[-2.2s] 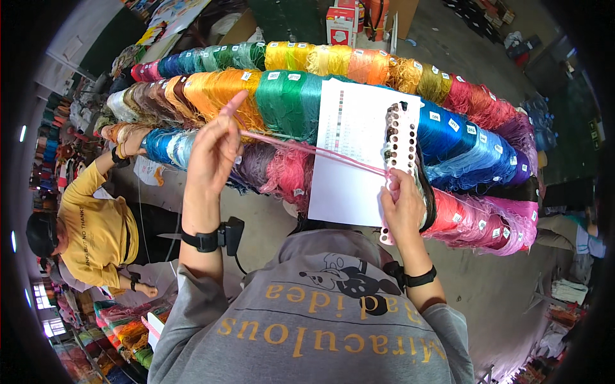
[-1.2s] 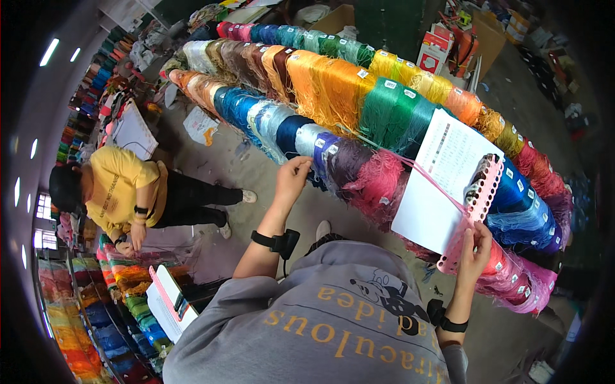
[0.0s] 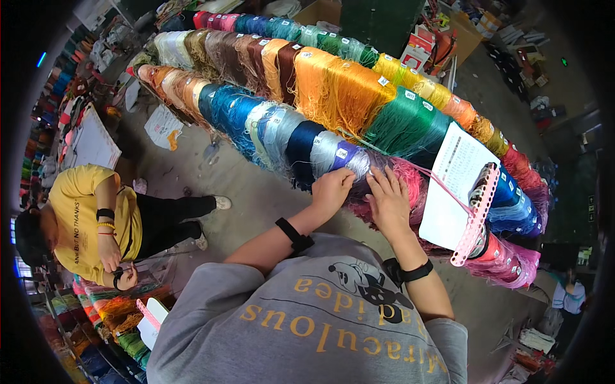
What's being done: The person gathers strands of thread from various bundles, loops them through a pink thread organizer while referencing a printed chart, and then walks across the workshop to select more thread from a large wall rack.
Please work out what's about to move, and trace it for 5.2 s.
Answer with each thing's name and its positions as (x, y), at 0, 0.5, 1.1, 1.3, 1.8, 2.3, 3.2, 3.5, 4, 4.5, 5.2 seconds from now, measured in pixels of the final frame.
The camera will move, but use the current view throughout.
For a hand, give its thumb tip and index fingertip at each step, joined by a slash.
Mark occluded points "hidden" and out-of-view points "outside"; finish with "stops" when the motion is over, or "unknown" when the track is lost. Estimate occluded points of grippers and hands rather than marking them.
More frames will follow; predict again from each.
pale lavender thread strands: hidden (343, 188) (362, 190) (363, 187) (356, 192) (360, 191) (447, 244) (479, 303) (494, 239) (463, 221) (458, 206)
left hand: (353, 178)/(352, 177) (338, 192)/(339, 195) (351, 186)/(351, 183) (346, 190)/(344, 190) (349, 215)/(350, 215) (352, 216)/(351, 218) (336, 196)/(351, 191) (329, 198)/(342, 190) (464, 226)/(458, 219) (465, 223)/(463, 221) (474, 205)/(477, 204)
right hand: (372, 197)/(371, 177) (371, 198)/(371, 179) (365, 202)/(360, 209) (368, 202)/(362, 209) (363, 196)/(358, 202) (370, 200)/(367, 201) (541, 314)/(539, 310) (532, 364)/(533, 360) (472, 229)/(471, 225) (472, 226)/(472, 224) (469, 226)/(472, 220)

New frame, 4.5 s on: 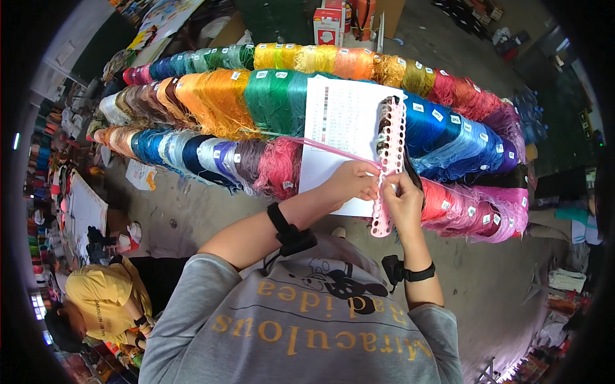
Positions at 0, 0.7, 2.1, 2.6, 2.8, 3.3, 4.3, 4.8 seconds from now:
pink thread organizer: (390, 166) (387, 164) (399, 154) (538, 288) (511, 268) (288, 159) (191, 104) (185, 101)
printed paper chart: (342, 144) (342, 144) (350, 147) (316, 167) (269, 138) (211, 113) (197, 119) (192, 118)
pale lavender thread strands: (382, 178) (354, 163) (322, 159) hidden hidden hidden hidden hidden
left hand: (378, 180)/(379, 178) (337, 156)/(353, 153) (309, 192)/(304, 205) (248, 169)/(253, 176) (214, 156)/(221, 163) (180, 153)/(183, 160) (140, 135)/(147, 136) (119, 110)/(121, 110)
right hand: (389, 181)/(390, 179) (387, 182)/(390, 173) (399, 198)/(405, 178) (542, 301)/(547, 295) (529, 288)/(539, 282) (331, 144)/(353, 130) (223, 129)/(221, 121) (206, 122)/(210, 114)

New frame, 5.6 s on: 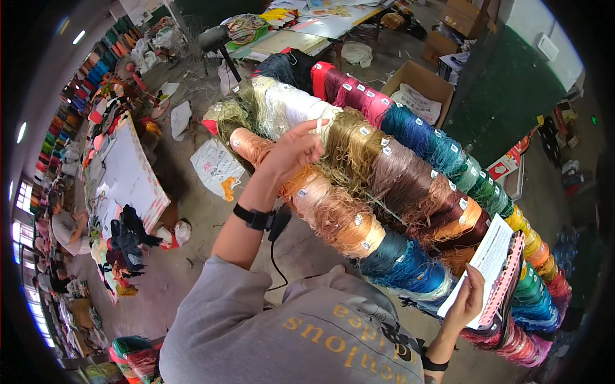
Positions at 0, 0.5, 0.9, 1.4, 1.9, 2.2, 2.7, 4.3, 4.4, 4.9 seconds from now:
pink thread organizer: (504, 280) (501, 291) (501, 291) (501, 291) (501, 291) (501, 291) (501, 291) (501, 291) (501, 291) (517, 291)
white thread strands: (320, 128) (368, 179) (361, 189) (453, 293) (505, 335) (491, 320) (472, 284) (516, 352) (516, 353) (507, 336)
left hand: (316, 136)/(324, 127) (371, 233)/(379, 173) (366, 239)/(370, 174) (354, 217)/(368, 202) (323, 125)/(320, 125) (314, 128)/(311, 131) (302, 136)/(297, 136) (468, 258)/(471, 254) (475, 265)/(477, 262) (490, 298)/(486, 296)
right hand: (467, 279)/(468, 270) (382, 211)/(376, 208) (383, 212)/(373, 217) (529, 338)/(529, 324) (532, 356)/(547, 347) (541, 334)/(539, 328) (522, 286)/(509, 286) unknown

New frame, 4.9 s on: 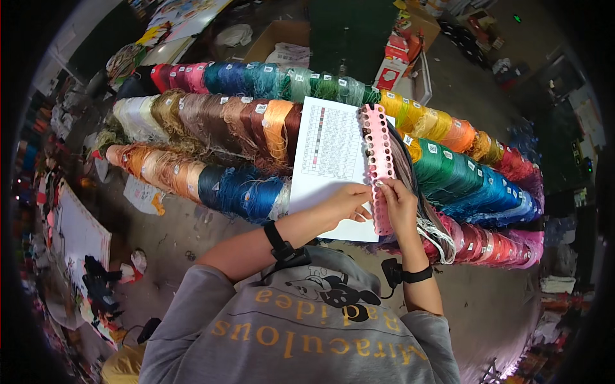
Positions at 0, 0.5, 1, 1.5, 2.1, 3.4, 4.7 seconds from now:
pink thread organizer: (379, 168) (372, 162) (364, 154) (366, 169) (379, 159) (378, 158) (538, 303)
printed paper chart: (332, 165) (332, 165) (332, 165) (332, 165) (332, 165) (332, 165) (348, 156)
white thread strands: (437, 238) (437, 238) hidden hidden (433, 239) (295, 186) (421, 270)
left hand: (373, 196)/(375, 197) (373, 193)/(378, 191) (379, 166)/(376, 170) (356, 179)/(353, 176) (350, 179)/(349, 183) (219, 180)/(232, 185) (306, 163)/(303, 166)
right hand: (384, 186)/(383, 182) (386, 184)/(390, 179) (381, 174)/(383, 168) (382, 182)/(384, 174) (376, 187)/(378, 181) (369, 195)/(378, 179) (542, 263)/(553, 258)

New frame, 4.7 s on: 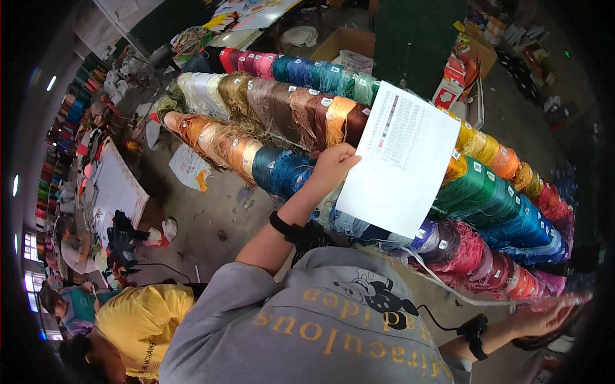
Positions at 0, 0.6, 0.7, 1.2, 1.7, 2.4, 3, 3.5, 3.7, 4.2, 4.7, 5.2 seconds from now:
pink thread organizer: (557, 303) (444, 182) stops
white thread strands: (447, 286) (464, 256) stops
pale green thread strands: hidden hidden hidden hidden hidden hidden hidden (323, 210) (320, 212) (351, 226) (444, 239) (470, 253)
left hand: (359, 160)/(356, 162) (330, 183)/(335, 182) (324, 196)/(331, 195) (326, 217)/(331, 210) (331, 207)/(327, 204) (324, 211)/(321, 210) (321, 212)/(321, 212) (324, 212)/(319, 209) (320, 215)/(315, 213) (351, 247)/(356, 243) (327, 219)/(333, 220) (371, 177)/(376, 178)
right hand: (561, 296)/(572, 293) (428, 219)/(437, 205) stops

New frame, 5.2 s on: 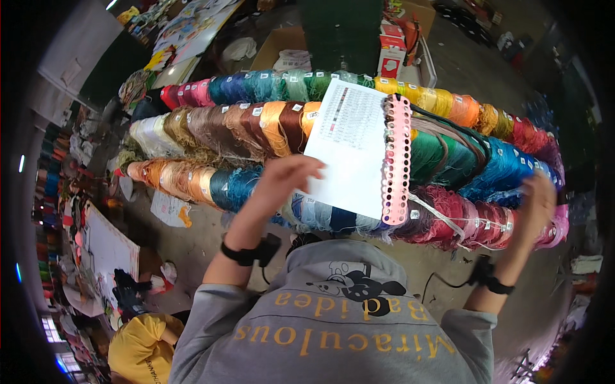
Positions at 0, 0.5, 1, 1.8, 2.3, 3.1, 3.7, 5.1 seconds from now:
pale green thread strands: (444, 218) (468, 220) (471, 220) (383, 177) (282, 161) hidden hidden hidden
left hand: (313, 171)/(321, 171) (385, 184)/(388, 182) (388, 179)/(391, 179) (369, 171)/(371, 173) (242, 152)/(252, 150) (168, 133)/(170, 136) (166, 138)/(167, 142) (157, 132)/(156, 122)
right hand: (535, 186)/(535, 176) (399, 180)/(397, 179) (395, 180)/(398, 175) (387, 190)/(395, 177) (390, 186)/(398, 171) (398, 187)/(406, 172) stops

